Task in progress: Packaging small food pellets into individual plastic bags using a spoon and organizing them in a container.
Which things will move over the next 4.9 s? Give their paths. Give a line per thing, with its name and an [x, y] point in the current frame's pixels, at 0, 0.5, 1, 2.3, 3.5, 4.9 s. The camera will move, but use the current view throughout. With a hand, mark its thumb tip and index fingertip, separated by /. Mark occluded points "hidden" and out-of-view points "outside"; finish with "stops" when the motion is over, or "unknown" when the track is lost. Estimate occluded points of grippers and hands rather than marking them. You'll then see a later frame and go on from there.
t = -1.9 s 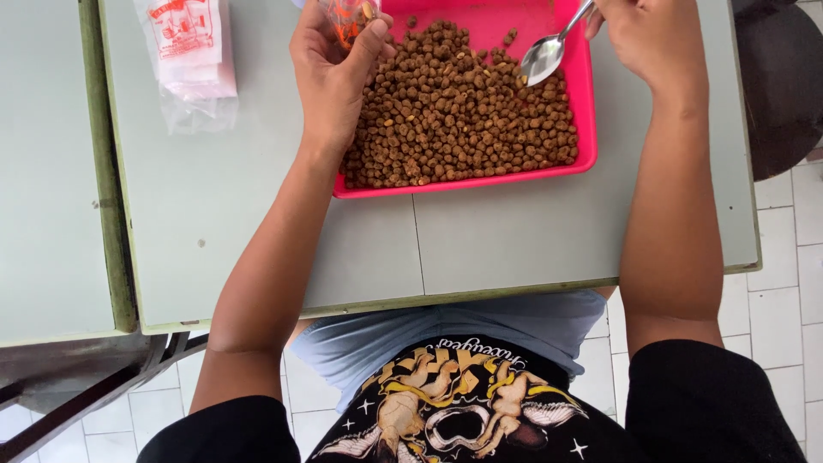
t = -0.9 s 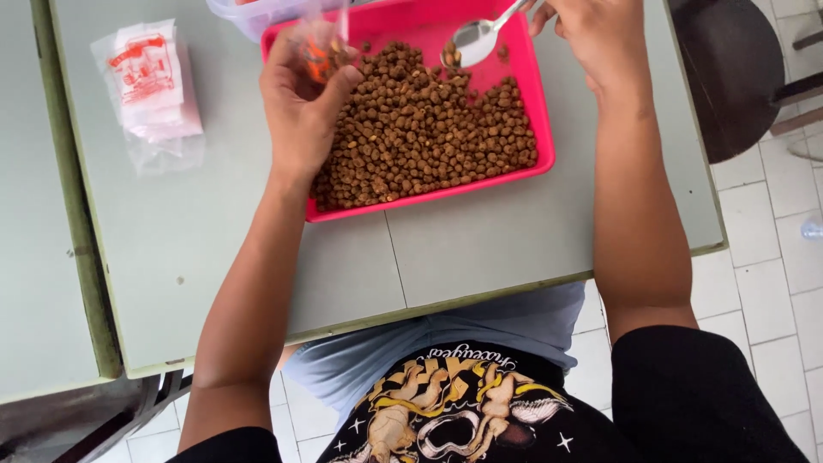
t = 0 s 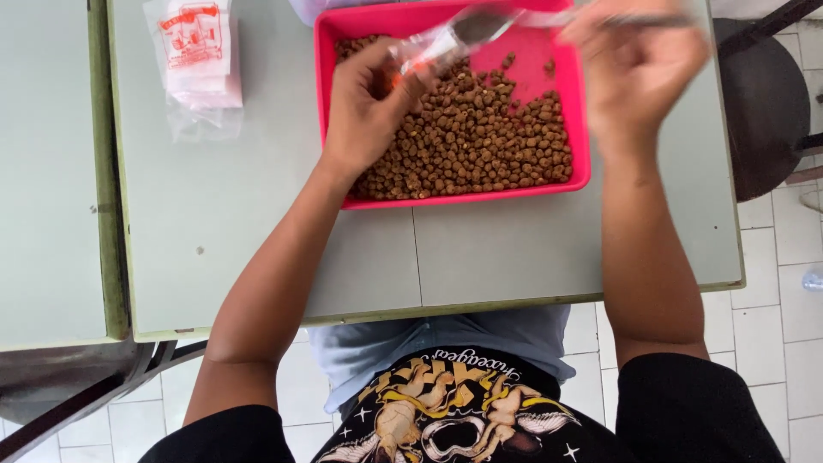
metal spoon: [547, 19] [526, 30] [521, 34] [530, 26] [531, 33] [501, 59]
small clear plastic bag with orange print: [435, 49] [360, 25] [352, 12] [350, 1] [355, 12] [444, 73]
left hand: [431, 71]/[430, 70] [383, 38]/[371, 21] [372, 37]/[362, 13] [371, 34]/[359, 3] [372, 42]/[363, 11] [442, 98]/[440, 64]
right hand: [586, 26]/[619, 39] [554, 3]/[548, 4] [544, 9]/[541, 17] [549, 7]/[542, 23] [550, 7]/[550, 9] [519, 49]/[522, 54]

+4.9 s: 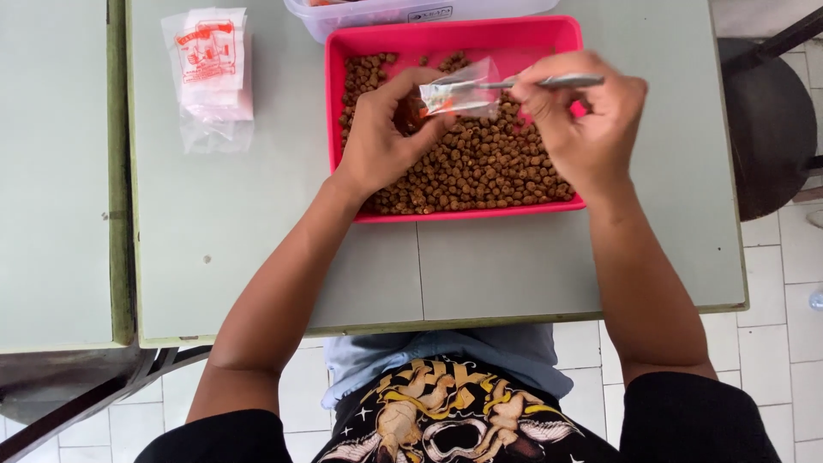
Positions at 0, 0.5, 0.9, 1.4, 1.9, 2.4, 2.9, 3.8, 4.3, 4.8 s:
metal spoon: [507, 85] [507, 85] [472, 109] [469, 123] [485, 101] [543, 56] [533, 72] [571, 28] [578, 26] [561, 32]
small clear plastic bag with orange print: [450, 95] [359, 39] [351, 45] [355, 50] [356, 55] [381, 57] [430, 96] [420, 68] [387, 64] [385, 59]
left hand: [448, 118]/[446, 87] [363, 44]/[375, 49] [372, 56]/[367, 35] [380, 57]/[375, 35] [371, 58]/[375, 50] [414, 81]/[405, 53] [424, 105]/[436, 76] [420, 98]/[411, 40] [422, 81]/[418, 62] [393, 59]/[407, 58]
right hand: [524, 76]/[527, 81] [526, 68]/[531, 74] [485, 97]/[486, 103] [479, 113]/[479, 117] [502, 76]/[507, 76] [576, 32]/[593, 34] [553, 68]/[574, 68] [616, 28]/[622, 30] [612, 12]/[615, 17] [596, 14]/[590, 15]

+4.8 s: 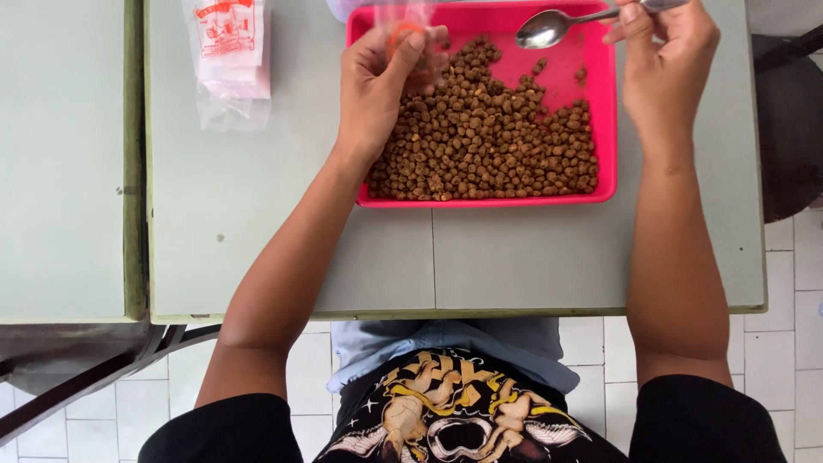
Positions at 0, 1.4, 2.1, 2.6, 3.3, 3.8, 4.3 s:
metal spoon: [594, 17] [530, 105] [551, 72] [568, 71] [541, 81] [553, 63] [544, 71]
small clear plastic bag with orange print: [411, 39] [393, 29] [399, 34] [407, 28] [413, 14] stops
left hand: [421, 39]/[434, 38] [424, 44]/[421, 18] [427, 45]/[421, 37] [433, 42]/[431, 35] stops
right hand: outside/[625, 0] [551, 69]/[552, 76] [584, 33]/[577, 40] [610, 33]/[597, 37] [560, 40]/[556, 53] [581, 22]/[573, 37] [569, 41]/[559, 54]

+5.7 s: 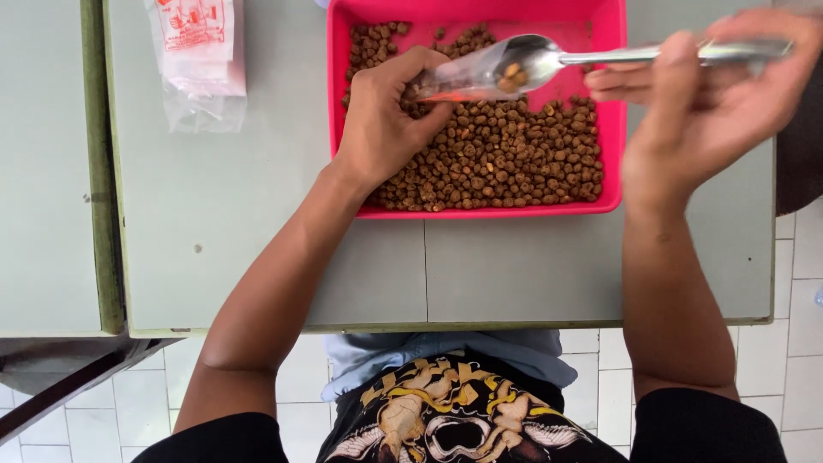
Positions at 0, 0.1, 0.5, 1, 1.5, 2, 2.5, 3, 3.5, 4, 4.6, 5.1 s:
metal spoon: [617, 55] [570, 73] [622, 10] [549, 52] [515, 120] [532, 103] [546, 89] [554, 72] [560, 68] [603, 47] [603, 47] [573, 11]
small clear plastic bag with orange print: [463, 77] [464, 72] [369, 34] [350, 42] [355, 41] [358, 36] [358, 38] [358, 40] [359, 40] [419, 38] [452, 73] [349, 24]
left hand: [442, 102]/[456, 79] [452, 104]/[458, 77] [411, 45]/[397, 39] [397, 30]/[384, 48] [399, 32]/[387, 46] [398, 33]/[376, 50] [399, 31]/[382, 52] [399, 32]/[385, 57] [400, 32]/[384, 57] [427, 67]/[421, 60] [442, 107]/[448, 75] [389, 34]/[372, 30]
right hand: [682, 33]/[712, 42] [632, 89]/[656, 87] [707, 9]/outside [595, 22]/[588, 64] [523, 88]/[531, 88] [551, 60]/[559, 57] [576, 44]/[580, 43] [595, 29]/[587, 38] [607, 15]/[608, 48] [667, 7]/outside [659, 34]/[686, 24] outside

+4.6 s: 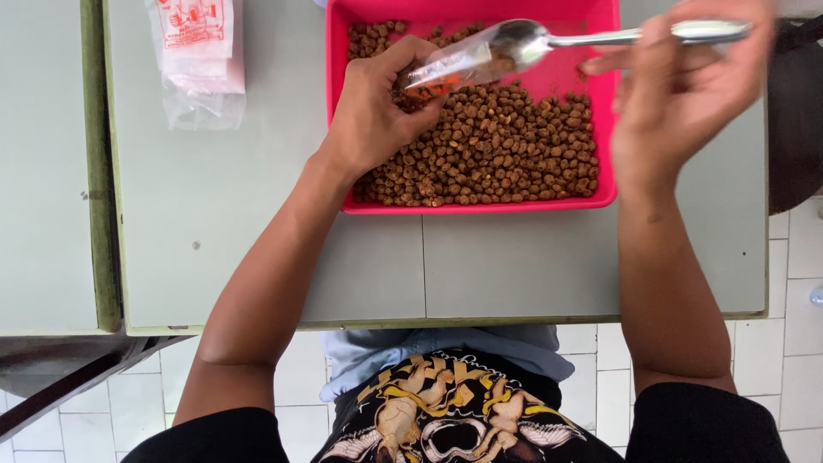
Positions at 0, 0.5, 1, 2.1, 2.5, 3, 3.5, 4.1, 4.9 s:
metal spoon: [598, 39] [569, 7] [508, 63] [547, 67] [551, 56] [598, 35] [557, 55] [567, 51] [566, 46]
small clear plastic bag with orange print: [450, 67] [349, 17] [341, 28] [338, 18] stops
left hand: [440, 101]/[446, 68] [388, 28]/[371, 23] [361, 15]/[363, 6] [353, 11]/outside stops
right hand: [653, 24]/[679, 14] outside [534, 58]/[519, 59] [587, 26]/[567, 45] [603, 14]/[585, 31] outside/[656, 10] [603, 13]/[588, 34] [622, 11]/[605, 30] [612, 7]/[598, 22]

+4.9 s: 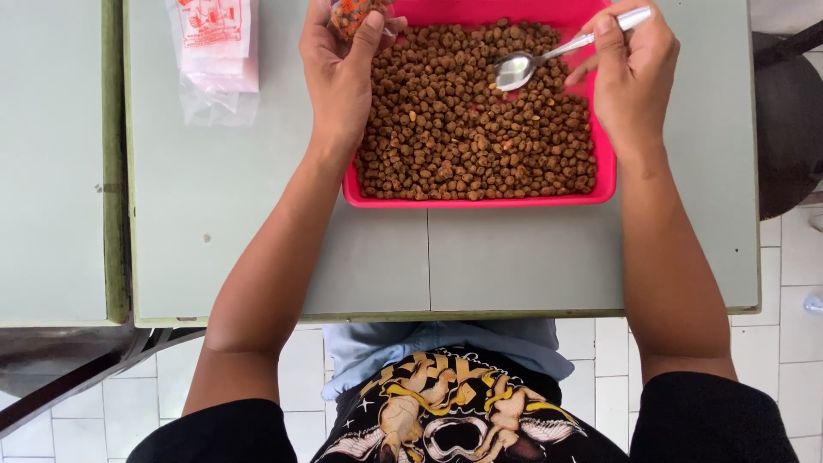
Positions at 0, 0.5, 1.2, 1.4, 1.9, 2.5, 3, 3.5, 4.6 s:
metal spoon: [566, 48] [583, 43] [629, 45] [596, 44] [638, 1] [561, 34] [599, 64] [676, 84] [676, 84]
small clear plastic bag with orange print: [359, 15] [371, 14] [457, 66] [454, 63] [402, 14] [379, 10] [407, 15] [468, 41] [519, 78]
left hand: [375, 13]/outside [404, 28]/[396, 12] [434, 89]/[449, 60] [439, 88]/[452, 59] [424, 44]/[421, 12] [404, 28]/[402, 9] [435, 51]/[416, 5] [470, 86]/[473, 41] [502, 125]/[520, 91]
right hand: [608, 12]/[595, 27] [634, 2]/[620, 23] [695, 12]/[689, 19] [640, 47]/[621, 26] outside [595, 22]/[580, 22] [614, 33]/[641, 0] [503, 101]/[508, 94] [528, 82]/[572, 51]

